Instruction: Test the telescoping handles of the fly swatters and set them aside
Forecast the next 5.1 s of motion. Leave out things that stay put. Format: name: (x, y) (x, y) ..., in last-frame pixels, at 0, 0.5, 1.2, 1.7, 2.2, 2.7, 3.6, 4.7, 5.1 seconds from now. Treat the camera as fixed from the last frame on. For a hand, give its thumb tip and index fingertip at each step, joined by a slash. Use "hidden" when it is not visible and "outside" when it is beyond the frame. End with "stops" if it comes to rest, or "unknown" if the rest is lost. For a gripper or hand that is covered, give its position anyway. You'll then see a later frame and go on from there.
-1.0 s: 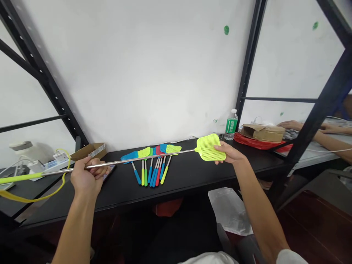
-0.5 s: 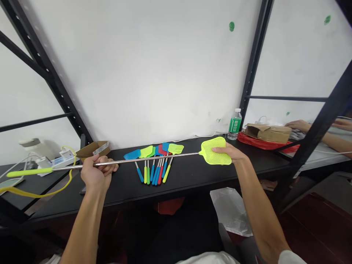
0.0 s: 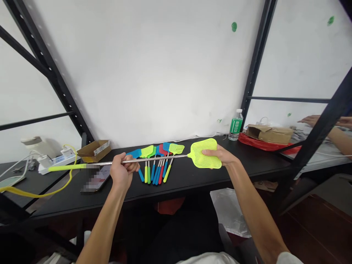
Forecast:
neon yellow telescoping fly swatter: (142, 160) (156, 157) (160, 157) (161, 158) (169, 156) (174, 159) (174, 160) (182, 159) (186, 155)
left hand: (128, 154)/(125, 168) (102, 151)/(108, 166) (106, 154)/(108, 168) (120, 153)/(122, 167) (112, 151)/(117, 164) (128, 159)/(115, 176) (130, 158)/(114, 174) (157, 165)/(150, 176) (159, 165)/(157, 175)
right hand: (202, 153)/(197, 151) (219, 150)/(211, 146) (219, 149)/(212, 145) (208, 151)/(201, 148) (213, 151)/(205, 147) (214, 151)/(207, 147) (211, 152)/(207, 150) (201, 147)/(195, 145) (209, 137)/(198, 140)

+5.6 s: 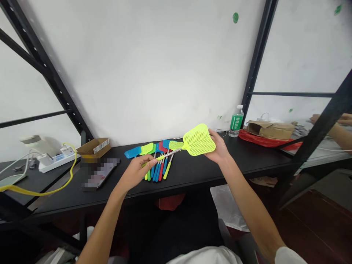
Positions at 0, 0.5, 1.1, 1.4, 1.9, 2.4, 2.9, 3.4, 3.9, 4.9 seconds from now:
neon yellow telescoping fly swatter: (179, 150) (183, 159) (183, 146) (183, 147) (184, 148) (182, 146) (187, 146) (208, 138) (219, 150) (216, 152)
left hand: (157, 161)/(154, 169) (160, 163)/(152, 163) (162, 161)/(159, 168) (161, 162)/(157, 164) (164, 163)/(162, 162) (164, 162)/(155, 175) (177, 167)/(178, 173) (178, 176)/(177, 168) (171, 173)/(169, 165) (210, 188)/(217, 178)
right hand: (208, 130)/(199, 134) (209, 130)/(201, 131) (204, 135)/(199, 133) (212, 130)/(204, 132) (215, 129)/(204, 127) (207, 131)/(203, 127) (181, 159)/(174, 153) (204, 143)/(206, 145) (219, 154)/(220, 155) (136, 227)/(136, 218)

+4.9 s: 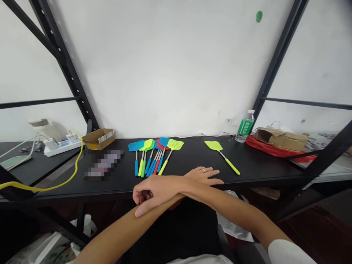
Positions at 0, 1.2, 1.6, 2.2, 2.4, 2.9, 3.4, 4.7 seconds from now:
neon yellow telescoping fly swatter: (169, 155) (169, 155) (169, 155) (169, 155) (169, 155) (178, 152) (192, 159) (192, 160)

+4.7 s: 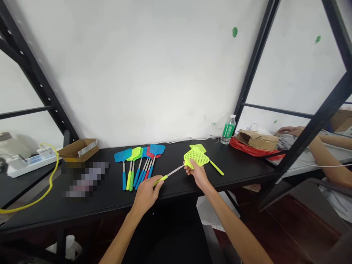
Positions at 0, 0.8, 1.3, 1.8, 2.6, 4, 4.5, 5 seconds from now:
left hand: (163, 180)/(165, 178) (164, 185)/(163, 186) (164, 185)/(163, 186) (164, 185)/(163, 186) (164, 185)/(164, 186) (171, 184)/(170, 183) (175, 182)/(173, 194) (176, 183)/(172, 195)
right hand: (191, 159)/(185, 163) (188, 160)/(184, 165) (188, 161)/(184, 165) (188, 161)/(184, 165) (188, 161)/(184, 165) (180, 167)/(181, 168) (182, 164)/(182, 168) (183, 163)/(183, 167)

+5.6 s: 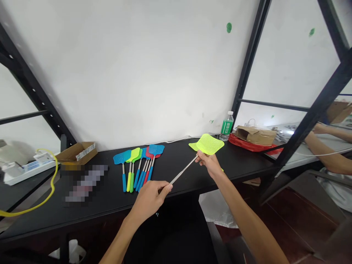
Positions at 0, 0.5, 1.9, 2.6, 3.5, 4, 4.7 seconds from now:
neon yellow telescoping fly swatter: (190, 164) (187, 160) (188, 159) (186, 160) (172, 166) (167, 162) (156, 156)
left hand: (172, 184)/(166, 198) (163, 179)/(162, 182) (166, 181)/(165, 184) (155, 181)/(151, 190) (153, 178)/(154, 177) (126, 178)/(127, 176) (111, 166)/(112, 159)
right hand: (197, 151)/(197, 155) (206, 145)/(197, 147) (188, 155)/(183, 163) (210, 143)/(206, 149) (198, 147)/(194, 154) (213, 142)/(209, 149) (216, 142)/(212, 147)

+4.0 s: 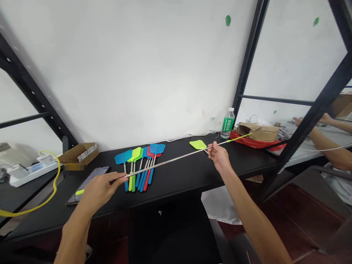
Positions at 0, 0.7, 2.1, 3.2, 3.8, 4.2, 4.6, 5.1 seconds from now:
neon yellow telescoping fly swatter: (168, 161) (156, 156) (135, 164) (155, 165) (171, 159) (177, 159) (177, 155) (170, 154)
left hand: (127, 178)/(127, 176) (111, 167)/(112, 160) (90, 168)/(83, 184) (117, 166)/(115, 181) (93, 167)/(97, 184) (110, 167)/(108, 182) (112, 165)/(109, 180) (98, 168)/(94, 185)
right hand: (213, 140)/(210, 147) (216, 140)/(213, 145) (225, 138)/(216, 137) (219, 141)/(214, 138) (234, 138)/(226, 136) (229, 139)/(220, 137) (230, 137)/(225, 137) (227, 140)/(222, 137)

